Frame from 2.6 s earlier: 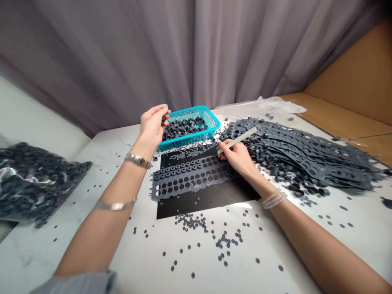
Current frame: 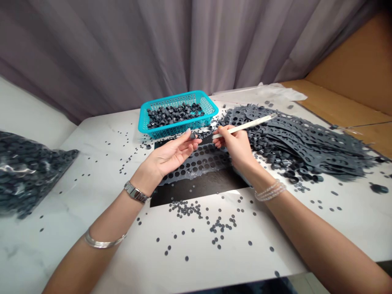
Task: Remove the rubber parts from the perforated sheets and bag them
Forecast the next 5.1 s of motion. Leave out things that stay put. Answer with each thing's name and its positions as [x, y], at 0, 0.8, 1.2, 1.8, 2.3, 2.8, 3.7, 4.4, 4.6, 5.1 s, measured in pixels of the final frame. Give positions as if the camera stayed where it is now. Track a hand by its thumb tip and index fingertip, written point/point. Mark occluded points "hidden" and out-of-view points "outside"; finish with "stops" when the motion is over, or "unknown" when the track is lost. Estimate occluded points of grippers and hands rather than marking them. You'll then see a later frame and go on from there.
white craft knife: [243, 127] [219, 133] [216, 133] [226, 131] [241, 127] [246, 127] [220, 131] [214, 136] stops
perforated dark rubber sheet: [199, 162] [199, 164] [198, 163] [202, 159] [202, 159] [202, 159] [194, 162] [196, 166] [195, 166] [190, 163]
left hand: [190, 131]/[192, 136] [195, 148]/[196, 145] [196, 147]/[197, 150] [184, 131]/[182, 132] [204, 123]/[202, 123] [240, 82]/[239, 80] [189, 148]/[193, 147] [193, 154]/[196, 155] [194, 155]/[196, 158] [185, 132]/[185, 134]
right hand: [219, 126]/[217, 134] [201, 140]/[203, 148] [201, 142]/[201, 148] [205, 135]/[206, 142] [219, 126]/[219, 131] [223, 125]/[223, 129] [201, 135]/[203, 143] [197, 144]/[200, 151] stops

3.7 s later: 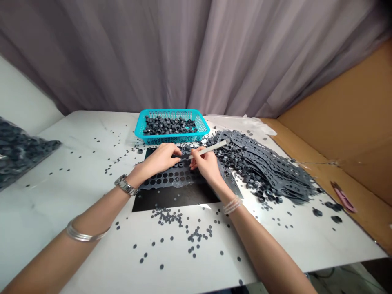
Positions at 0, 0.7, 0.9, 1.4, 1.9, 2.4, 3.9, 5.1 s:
white craft knife: [209, 149] [204, 151] [203, 150] [205, 150] [227, 150] [224, 151] [206, 149] [206, 152]
left hand: [180, 159]/[184, 158] [182, 165]/[185, 166] [183, 165]/[185, 168] [180, 144]/[179, 145] [179, 144]/[180, 144] [175, 145]/[179, 142] [175, 143]/[174, 144] [181, 162]/[183, 161]
right hand: [193, 149]/[193, 156] [188, 156]/[189, 163] [188, 157]/[189, 163] [188, 156]/[189, 163] [208, 145]/[208, 149] [204, 147]/[204, 151] [189, 153]/[189, 159] [188, 155]/[189, 163]

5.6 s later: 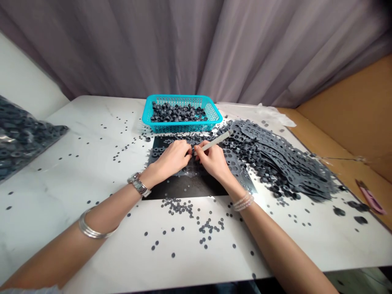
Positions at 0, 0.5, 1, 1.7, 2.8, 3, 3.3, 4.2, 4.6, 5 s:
white craft knife: [214, 141] [218, 141] [220, 139] [214, 138] [232, 140] [232, 139] [228, 140] [219, 143] [222, 142] [216, 143]
handful of small black rubber parts: hidden hidden hidden hidden [175, 144] [175, 143] [161, 115] hidden hidden hidden
left hand: [190, 153]/[192, 158] [189, 145]/[187, 146] [190, 143]/[192, 144] [190, 149]/[191, 153] [182, 128]/[183, 129] [183, 129]/[184, 129] [164, 100]/[167, 100] [181, 153]/[184, 150] [181, 154]/[184, 152] [185, 154]/[187, 153]
right hand: [196, 146]/[197, 155] [198, 145]/[198, 153] [201, 140]/[201, 147] [197, 142]/[197, 150] [210, 136]/[208, 144] [210, 136]/[208, 144] [208, 136]/[206, 146] [199, 140]/[198, 148] [204, 138]/[203, 147] [195, 143]/[195, 153]

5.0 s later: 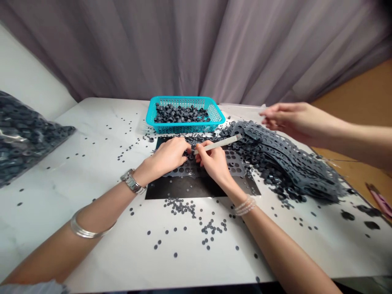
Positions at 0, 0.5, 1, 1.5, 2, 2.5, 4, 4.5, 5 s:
white craft knife: [219, 144] [215, 142] [217, 146] [239, 138] [256, 133] [212, 144] [223, 142] [237, 140] [250, 138]
left hand: [188, 155]/[190, 154] [187, 154]/[190, 154] [188, 155]/[189, 155] [188, 155]/[188, 156] [187, 155]/[189, 155] [184, 155]/[189, 155] [184, 139]/[183, 139] [190, 141]/[190, 137] [182, 151]/[185, 145]
right hand: [198, 144]/[198, 154] [197, 144]/[197, 153] [199, 140]/[198, 148] [219, 135]/[215, 138] [230, 126]/[225, 129] [194, 146]/[194, 155] [203, 139]/[198, 146] unknown

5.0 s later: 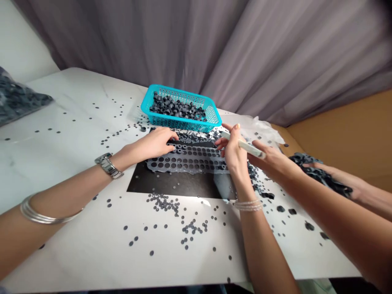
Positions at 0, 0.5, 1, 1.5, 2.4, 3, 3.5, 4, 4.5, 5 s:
white craft knife: [243, 145] [212, 141] [208, 141] [207, 140] [223, 144] [210, 145] [206, 144] [205, 144] [221, 146] [214, 143]
perforated dark rubber sheet: [193, 158] [187, 162] [189, 163] [189, 164] [189, 162] [189, 162] [185, 164] [189, 163] stops
left hand: [174, 146]/[178, 140] [180, 144]/[181, 144] [182, 147]/[182, 146] [183, 146]/[181, 150] [177, 129]/[180, 129] [178, 143]/[179, 144] [180, 153]/[179, 153] [178, 133]/[177, 134] [181, 135]/[181, 136] [185, 141]/[187, 139]
right hand: [235, 126]/[221, 125] [196, 137]/[190, 144] [190, 142]/[188, 151] [190, 143]/[189, 151] [204, 139]/[200, 144] [189, 145]/[189, 154] [186, 148]/[185, 154] [186, 147]/[186, 155] [202, 139]/[200, 146] [197, 139]/[196, 146]

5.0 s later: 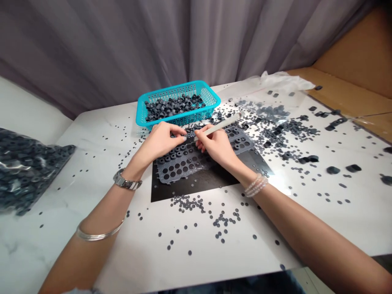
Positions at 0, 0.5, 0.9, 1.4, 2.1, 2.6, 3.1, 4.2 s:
white craft knife: [217, 127] [205, 130] [204, 128] [205, 128] [227, 126] [210, 130] [203, 134] [224, 128]
left hand: [187, 137]/[190, 134] [185, 148]/[188, 150] [186, 146]/[188, 151] [176, 130]/[176, 132] [178, 123]/[182, 129] [171, 132]/[173, 135] [180, 154]/[181, 153] [180, 133]/[182, 133]
right hand: [198, 130]/[200, 138] [190, 138]/[192, 145] [190, 139]/[191, 145] [189, 138]/[191, 144] [203, 126]/[207, 135] [188, 139]/[192, 148] [185, 145]/[188, 152] [200, 129]/[204, 138]

